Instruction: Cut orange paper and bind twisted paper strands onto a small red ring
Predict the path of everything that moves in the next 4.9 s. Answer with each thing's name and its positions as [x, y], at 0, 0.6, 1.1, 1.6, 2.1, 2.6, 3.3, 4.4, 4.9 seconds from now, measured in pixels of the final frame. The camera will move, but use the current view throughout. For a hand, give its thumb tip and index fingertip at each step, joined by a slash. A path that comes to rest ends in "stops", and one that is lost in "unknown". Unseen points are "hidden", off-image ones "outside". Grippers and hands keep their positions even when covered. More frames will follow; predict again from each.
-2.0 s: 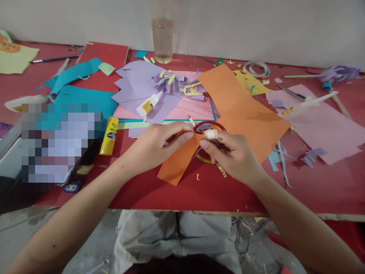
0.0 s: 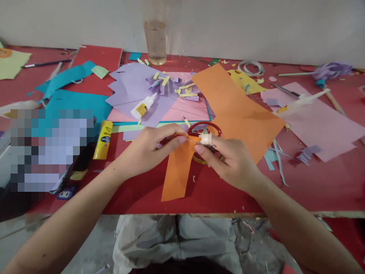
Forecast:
orange paper strip: [179, 168] [176, 168] [177, 177] [179, 179] [177, 181] [175, 178] [181, 184] [183, 163] [178, 160]
bunch of twisted paper strands: [197, 142] [197, 153] [197, 157] [198, 155] [197, 158] [196, 160] [201, 159] [207, 163] [212, 164]
left hand: [186, 138]/[185, 143] [186, 140]/[185, 145] [188, 145]/[182, 150] [190, 148]/[186, 147] [188, 147]/[189, 147] [187, 146]/[187, 151] [190, 145]/[189, 148] [191, 140]/[196, 133] [186, 136]/[191, 135]
right hand: [196, 147]/[203, 156] [198, 145]/[196, 147] [199, 145]/[192, 145] [200, 142]/[194, 143] [201, 140]/[194, 143] [196, 145]/[193, 145] [200, 143]/[193, 139] [205, 131]/[203, 136] [202, 137]/[199, 138]

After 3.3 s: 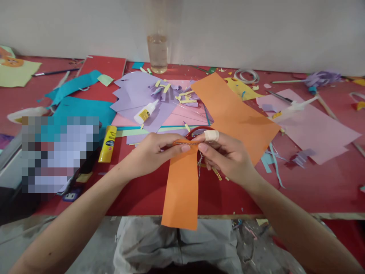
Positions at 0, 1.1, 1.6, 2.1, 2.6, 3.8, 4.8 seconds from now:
orange paper strip: [182, 185] [184, 165] [180, 162] [174, 160] [174, 165] [188, 163] [190, 171]
bunch of twisted paper strands: [201, 161] [206, 165] [211, 166] [198, 151] [212, 144] [213, 127] [210, 125]
left hand: [190, 148]/[189, 151] [191, 143]/[196, 137] [186, 140]/[191, 139] [182, 129]/[181, 133] [183, 130]/[183, 135] [183, 138]/[191, 134] [182, 142]/[189, 142]
right hand: [199, 146]/[193, 143] [204, 135]/[202, 140] [202, 141]/[199, 142] [203, 152]/[193, 129] [201, 144]/[195, 136] [206, 132]/[204, 150] [199, 138]/[194, 138]

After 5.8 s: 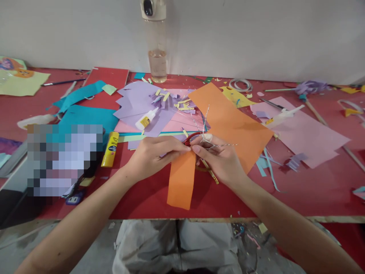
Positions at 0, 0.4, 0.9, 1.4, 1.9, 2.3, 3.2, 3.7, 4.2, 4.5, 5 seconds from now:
bunch of twisted paper strands: [205, 138] [206, 136] [207, 138] [205, 140] [202, 140] [201, 141] [201, 141] [201, 141] [201, 140] [201, 141] [200, 146]
left hand: [183, 151]/[190, 154] [183, 148]/[187, 145] [182, 151]/[189, 151] [182, 152]/[184, 151] [185, 152]/[185, 155] [185, 153]/[185, 155] [186, 154]/[187, 155] stops

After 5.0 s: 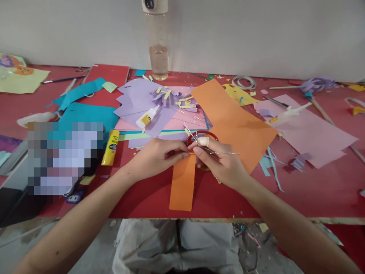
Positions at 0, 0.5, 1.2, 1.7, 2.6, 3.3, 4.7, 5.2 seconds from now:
bunch of twisted paper strands: [202, 145] [202, 142] [201, 143] [203, 141] [206, 139] [207, 138] [213, 135] [211, 135]
right hand: [195, 148]/[190, 151] [196, 147]/[190, 150] [196, 147]/[190, 151] [198, 145]/[192, 150] [201, 142]/[194, 147] [202, 141]/[196, 147] [210, 135]/[202, 142] [208, 138]/[199, 144]

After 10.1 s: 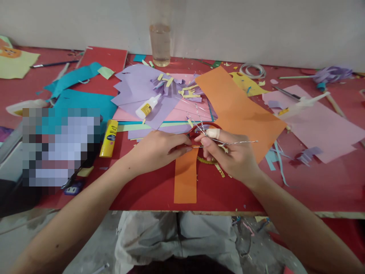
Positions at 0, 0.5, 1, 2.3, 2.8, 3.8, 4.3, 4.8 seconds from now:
bunch of twisted paper strands: [208, 135] [207, 135] [207, 135] [207, 135] [208, 135] [207, 136] [206, 137] [203, 141]

